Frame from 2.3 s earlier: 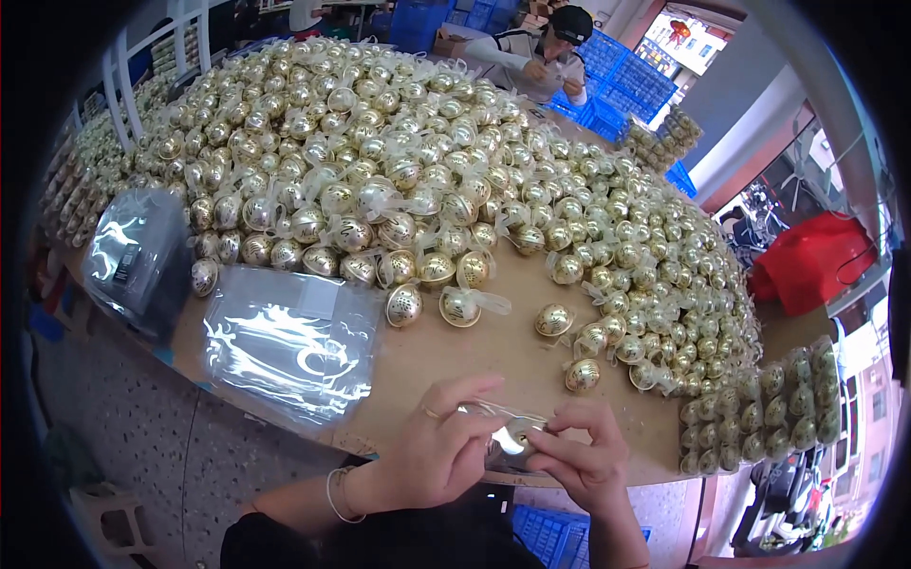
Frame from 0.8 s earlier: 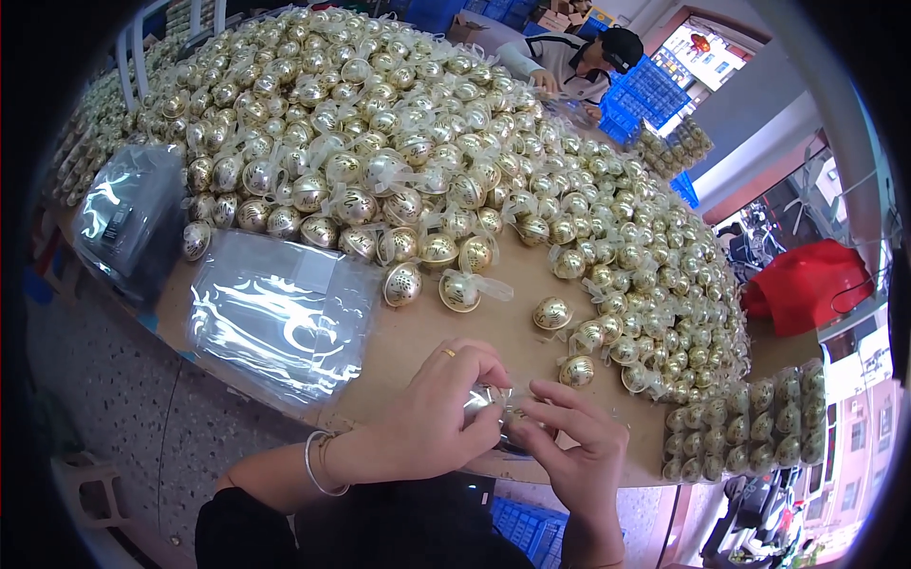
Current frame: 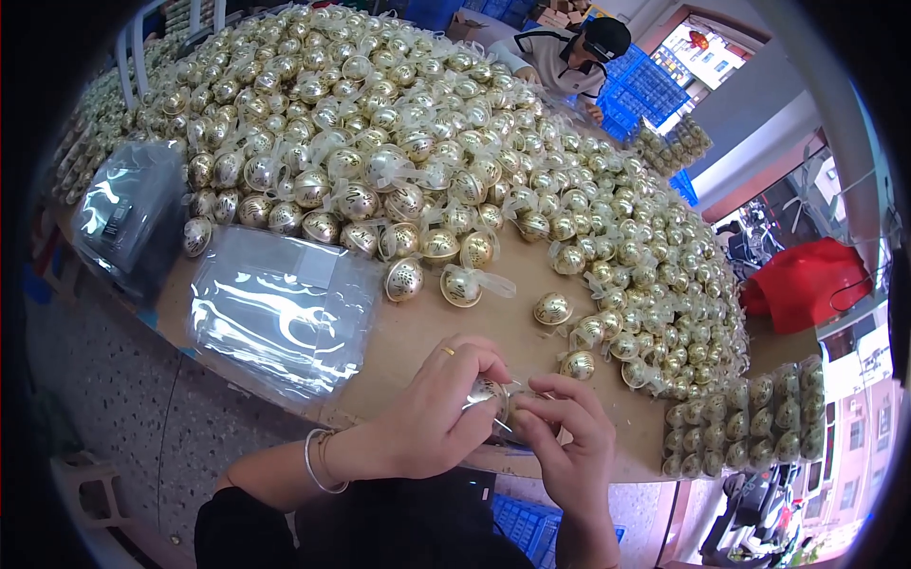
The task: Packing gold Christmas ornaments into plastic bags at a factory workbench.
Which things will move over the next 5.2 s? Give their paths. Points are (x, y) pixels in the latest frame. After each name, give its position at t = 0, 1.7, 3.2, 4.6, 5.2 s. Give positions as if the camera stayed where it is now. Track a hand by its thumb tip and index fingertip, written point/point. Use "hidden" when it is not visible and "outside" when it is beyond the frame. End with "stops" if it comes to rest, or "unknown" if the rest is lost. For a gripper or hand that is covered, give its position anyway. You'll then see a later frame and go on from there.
clear pack filled with gold ornaments: (498, 410) (658, 438) stops
clear plastic package with black label: hidden (299, 306) (495, 383) (569, 400) (554, 396)
left hand: (490, 410)/(497, 375) (242, 273)/(226, 252) (458, 373)/(397, 273) (559, 356)/(570, 362) (509, 387)/(537, 351)
right hand: (519, 420)/(526, 399) (457, 376)/(470, 343) (575, 404)/(544, 416) (647, 385)/(649, 356) (564, 418)/(594, 391)

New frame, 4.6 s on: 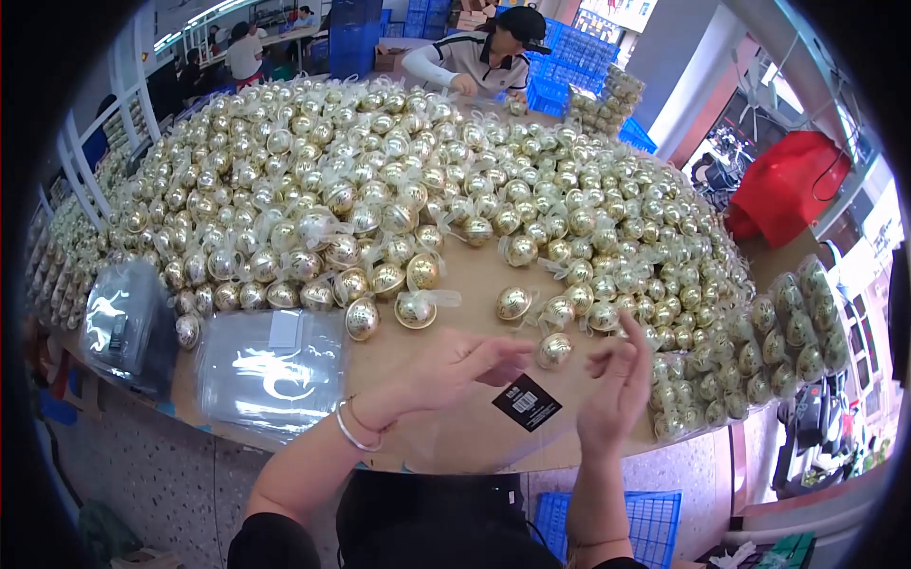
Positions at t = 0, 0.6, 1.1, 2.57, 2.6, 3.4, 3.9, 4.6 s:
clear plastic package with black label: (534, 387) (499, 387) (485, 405) (507, 419) (507, 418) (506, 419) (508, 453) (495, 414)
left hand: (503, 348)/(529, 349) (434, 390)/(476, 350) (442, 399)/(472, 393) (495, 416)/(496, 383) (495, 414)/(496, 382) (497, 416)/(495, 384) (489, 446)/(487, 425) (433, 473)/(440, 400)
right hand: (611, 351)/(611, 319) (520, 406)/(549, 372) (531, 408)/(535, 400) (524, 427)/(526, 404) (524, 427)/(527, 403) (525, 424)/(531, 403) (536, 440)/(528, 415) (551, 370)/(575, 338)

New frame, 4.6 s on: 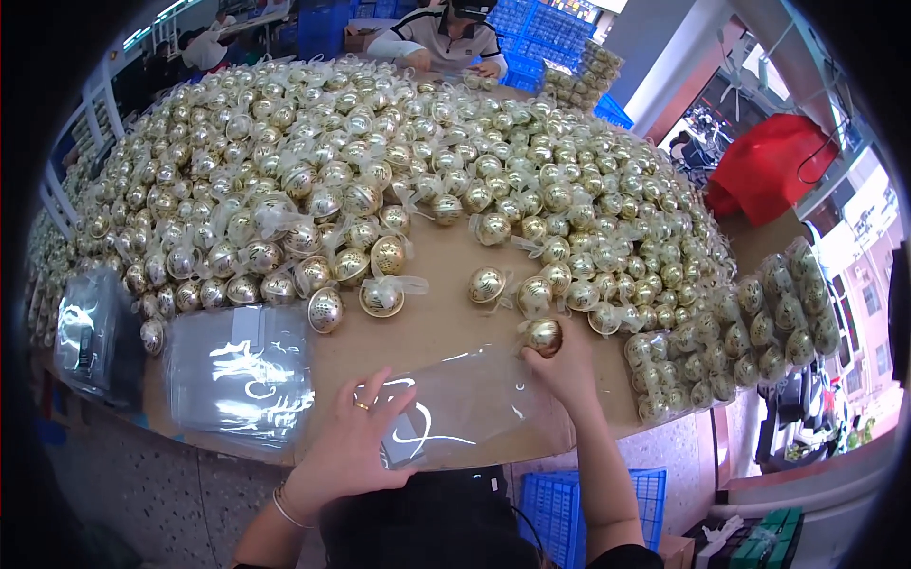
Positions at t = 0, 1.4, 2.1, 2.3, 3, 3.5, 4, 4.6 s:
clear plastic package with black label: (470, 405) (466, 416) (459, 420) (465, 404) (451, 363) (465, 392) (457, 403) (453, 419)
gold ornament with ribbon: (542, 336) (407, 401) (395, 415) (395, 414) (397, 408) (398, 404) (385, 399) (382, 407)
gold ornament with ribbon: (535, 294) (554, 351) (405, 450) (390, 440) (390, 433) (390, 428) (382, 433) (385, 441)
gold ornament with ribbon: hidden hidden hidden hidden hidden hidden (576, 292) (543, 405)
left hand: (409, 471)/(410, 393) (408, 415)/(413, 366) (419, 436)/(414, 367) (421, 433)/(405, 368) (417, 429)/(409, 372) (421, 419)/(415, 368) (408, 418)/(410, 367) (404, 431)/(413, 381)
right hand: (527, 353)/(551, 319) (544, 366)/(569, 328) (440, 463)/(426, 441) (522, 299)/(518, 306) (436, 149)/(440, 148) (447, 234)/(435, 201) (572, 311)/(573, 267) (540, 429)/(550, 383)

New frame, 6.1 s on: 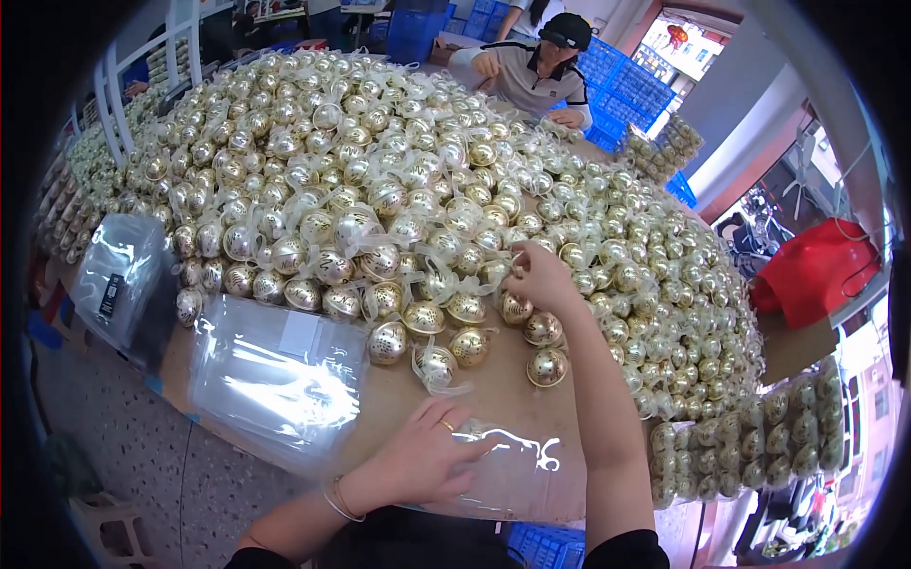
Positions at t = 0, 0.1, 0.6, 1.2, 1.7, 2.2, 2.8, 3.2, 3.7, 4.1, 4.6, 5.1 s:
clear plastic package with black label: (491, 467) (495, 471) (498, 470) (490, 475) (477, 470) (484, 471) (488, 470) (477, 465) stops
gold ornament with ribbon: (495, 273) (489, 277) (594, 288) (493, 489) (465, 485) (463, 487) (465, 488) hidden hidden hidden hidden hidden
gold ornament with ribbon: hidden hidden hidden hidden hidden (568, 322) (524, 463) (508, 456) (511, 464) (503, 450) stops
gold ornament with ribbon: hidden hidden hidden (480, 313) (480, 313) (480, 313) (480, 313) (480, 313) (480, 313) (480, 313) (445, 282) (446, 290)
left hand: (473, 475)/(492, 445) (476, 474)/(496, 444) (473, 469)/(498, 440) (470, 481)/(496, 446) (488, 491)/(497, 443) (488, 493)/(496, 445) (484, 494)/(502, 449) (490, 492)/(521, 461) (491, 493)/(525, 471) (485, 482)/(520, 462) (493, 478)/(525, 459) (494, 477)/(520, 460)
right hand: (494, 290)/(502, 255) (490, 296)/(498, 259) (584, 300)/(602, 273) (495, 514)/(496, 471) (544, 368)/(544, 351) (556, 334)/(561, 291) (503, 485)/(545, 456) (508, 468)/(529, 450) (514, 473)/(516, 458) (519, 474)/(528, 455) (459, 298)/(451, 262) (452, 309)/(441, 266)

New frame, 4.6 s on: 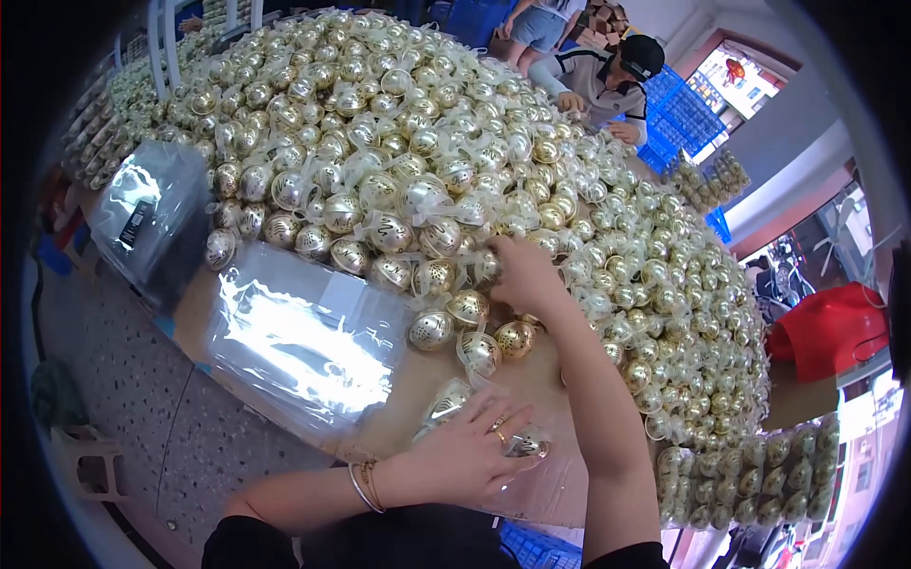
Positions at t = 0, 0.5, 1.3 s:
gold ornament with ribbon: (485, 266) (487, 274) (540, 481)
right hand: (499, 284)/(496, 247) (492, 294)/(489, 249) (533, 496)/(566, 464)

